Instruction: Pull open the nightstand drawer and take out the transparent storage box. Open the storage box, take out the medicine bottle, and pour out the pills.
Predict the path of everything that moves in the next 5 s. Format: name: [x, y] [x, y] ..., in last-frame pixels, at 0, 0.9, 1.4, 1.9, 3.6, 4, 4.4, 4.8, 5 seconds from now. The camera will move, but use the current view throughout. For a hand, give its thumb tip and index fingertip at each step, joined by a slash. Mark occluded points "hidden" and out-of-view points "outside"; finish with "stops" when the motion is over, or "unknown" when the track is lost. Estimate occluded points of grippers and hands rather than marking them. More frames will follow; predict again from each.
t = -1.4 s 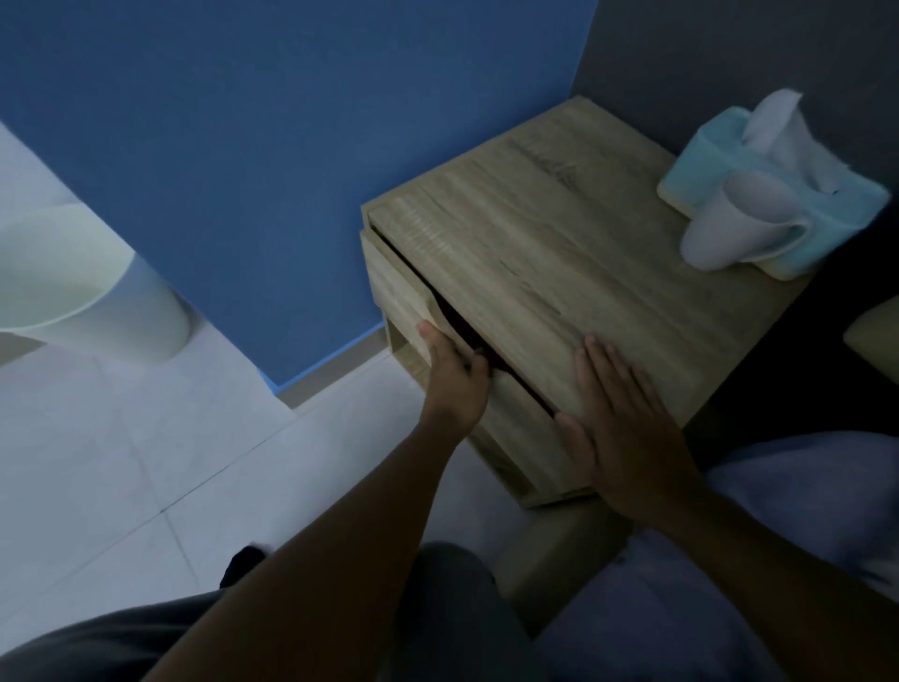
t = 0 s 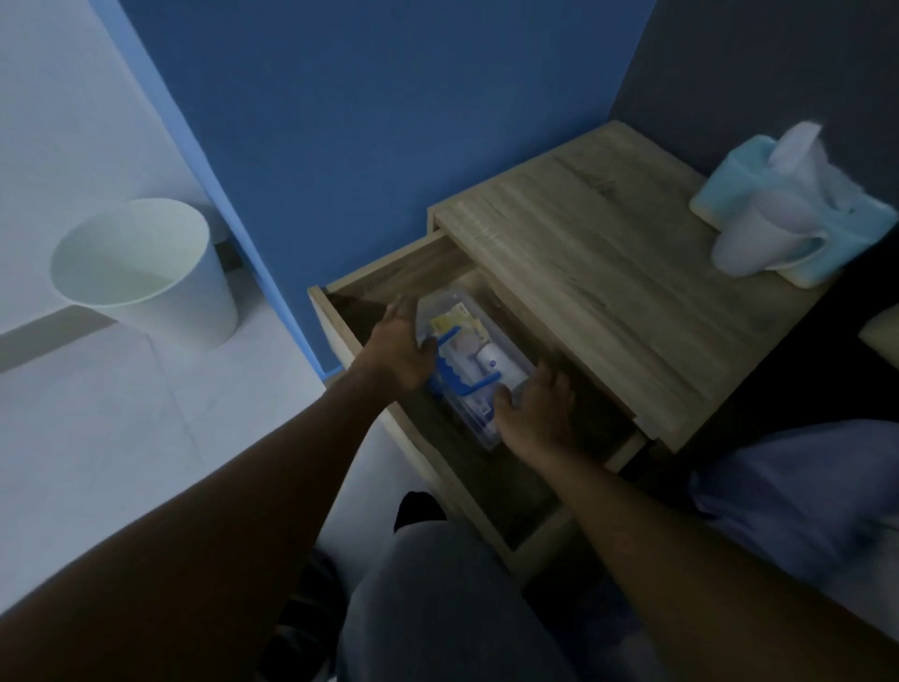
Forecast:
clear storage box with blue handle: [468, 366] [466, 284] [529, 198] [523, 192] [527, 198] [528, 186] stops
round pink jar cap: hidden [519, 168] [519, 168] [519, 168] [519, 168] [519, 168] [519, 168] [519, 164] [527, 129]
left hand: [435, 339]/[420, 291] [403, 218]/[376, 217] [467, 132]/[446, 140] [474, 188]/[444, 186] [476, 241]/[481, 160] [481, 233]/[484, 160] [480, 235]/[487, 160] stops
right hand: [497, 385]/[544, 352] [544, 294]/[555, 296] [603, 194]/[604, 213] [579, 179]/[624, 151] [647, 204]/[673, 173] [632, 155]/[645, 126] [547, 145]/[530, 129] [516, 165]/[507, 162] [528, 136]/[527, 117]

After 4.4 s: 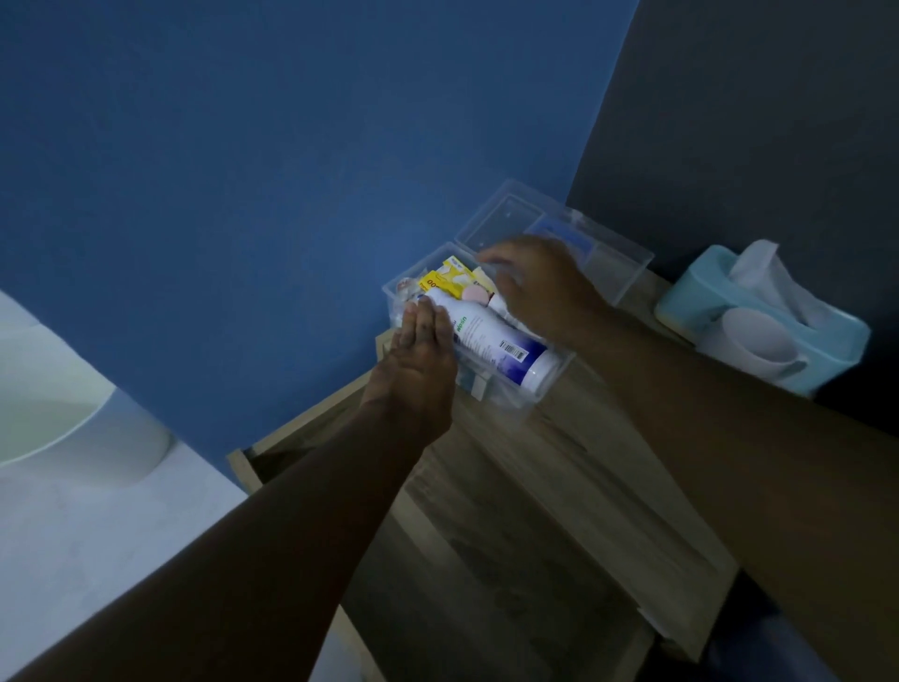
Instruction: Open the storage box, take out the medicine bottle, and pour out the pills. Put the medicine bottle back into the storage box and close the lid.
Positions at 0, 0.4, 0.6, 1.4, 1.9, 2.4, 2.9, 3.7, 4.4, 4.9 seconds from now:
small clear pill jar: hidden hidden hidden [790, 383] outside [805, 471] [670, 464] [628, 487] stops
round pink jar cap: [475, 294] [474, 292] [480, 262] [869, 376] outside outside [862, 393] [687, 531] stops
left hand: [436, 381]/[437, 298] [432, 380]/[435, 302] [432, 385]/[436, 303] [853, 350]/outside outside [830, 427]/[879, 486] [676, 475]/[683, 448] [649, 502]/[636, 470] [616, 531]/[589, 456] [612, 542]/[585, 455]
right hand: [504, 277]/[483, 259] [471, 294]/[461, 288] [481, 270]/[478, 247] [839, 399]/[802, 335] outside outside/[896, 330] [861, 428]/[843, 375] [687, 549]/[692, 509] [766, 455]/[756, 411] [724, 385]/[763, 313]

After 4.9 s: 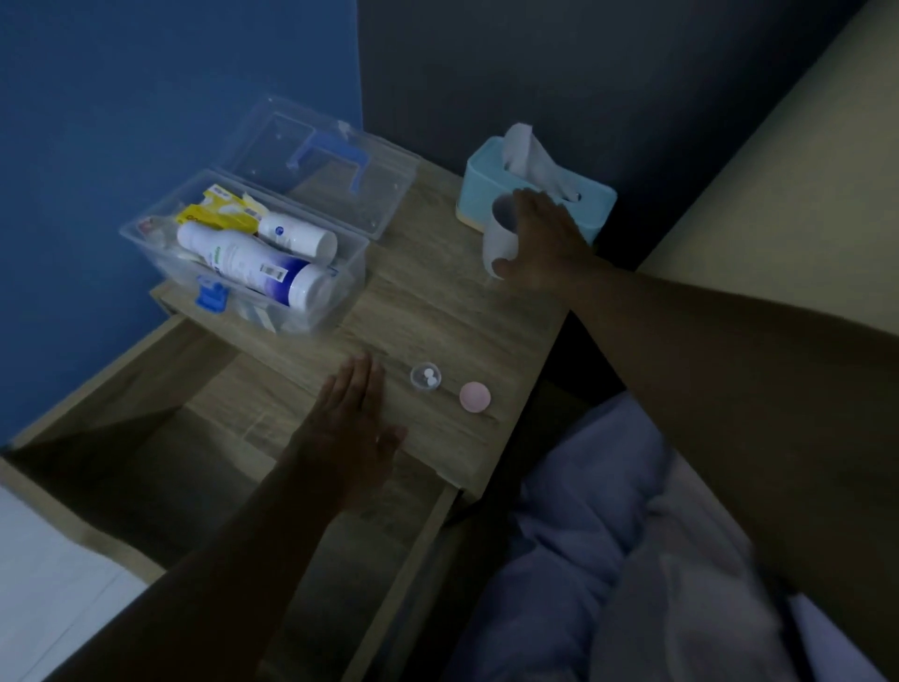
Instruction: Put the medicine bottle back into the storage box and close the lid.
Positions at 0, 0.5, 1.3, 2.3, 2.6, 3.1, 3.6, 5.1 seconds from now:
clear storage box with blue handle: [249, 257] [249, 257] [249, 257] [249, 257] [254, 257] [215, 249] [236, 244] [226, 244]
white mug: [506, 236] [499, 239] [469, 317] [479, 313] stops
left hand: [407, 427]/[380, 358] [406, 425]/[377, 360] [404, 423]/[375, 357] [204, 328]/[175, 248] [200, 320]/[177, 242] [123, 296]/[109, 234] [163, 296]/[142, 197] [240, 329]/[204, 279]
right hand: [498, 266]/[521, 192] [515, 270]/[510, 198] [476, 363]/[472, 272] [351, 196]/[409, 196] [396, 145]/[388, 166] [255, 246]/[286, 200] [267, 285]/[280, 248] [272, 277]/[289, 217]

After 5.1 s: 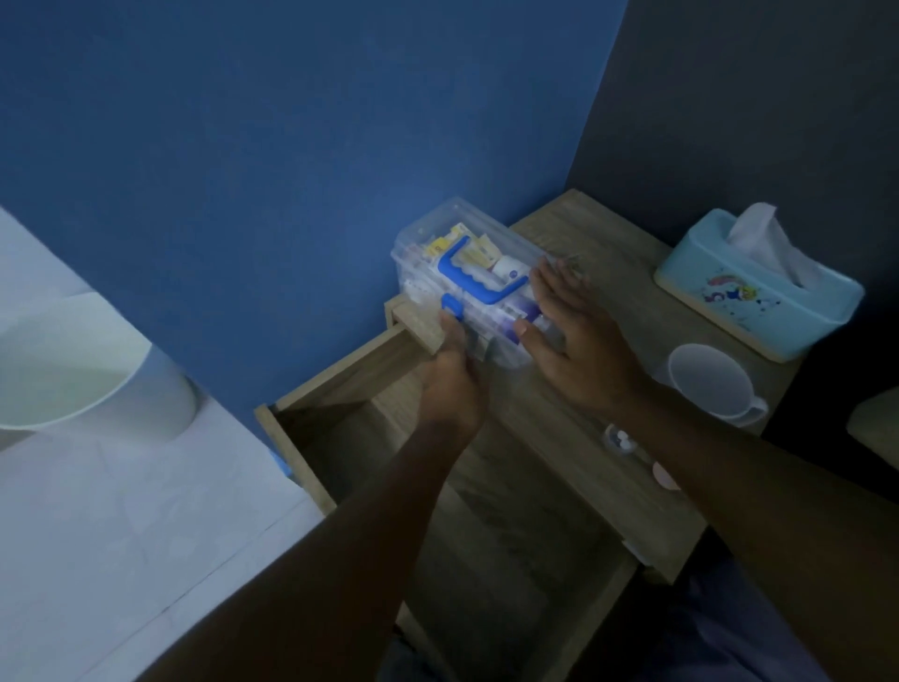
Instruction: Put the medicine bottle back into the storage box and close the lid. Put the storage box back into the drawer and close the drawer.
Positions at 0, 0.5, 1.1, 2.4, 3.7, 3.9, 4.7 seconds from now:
wooden nightstand drawer: [464, 506] [464, 506] [464, 506] [464, 506] [452, 499] [467, 483] [491, 447]
clear storage box with blue handle: [478, 281] [490, 288] [475, 359] [450, 489] [491, 455] [491, 455] hidden
left hand: [469, 355]/[448, 306] [422, 230]/[399, 238] [397, 295]/[375, 296] [393, 459]/[381, 435] [415, 500]/[400, 468] [445, 472]/[428, 442] [482, 447]/[465, 403]
right hand: [519, 319]/[537, 268] [535, 287]/[583, 282] [552, 378]/[566, 368] [499, 532]/[538, 504] [598, 537]/[574, 466] [603, 530]/[576, 469] [597, 531]/[567, 460]

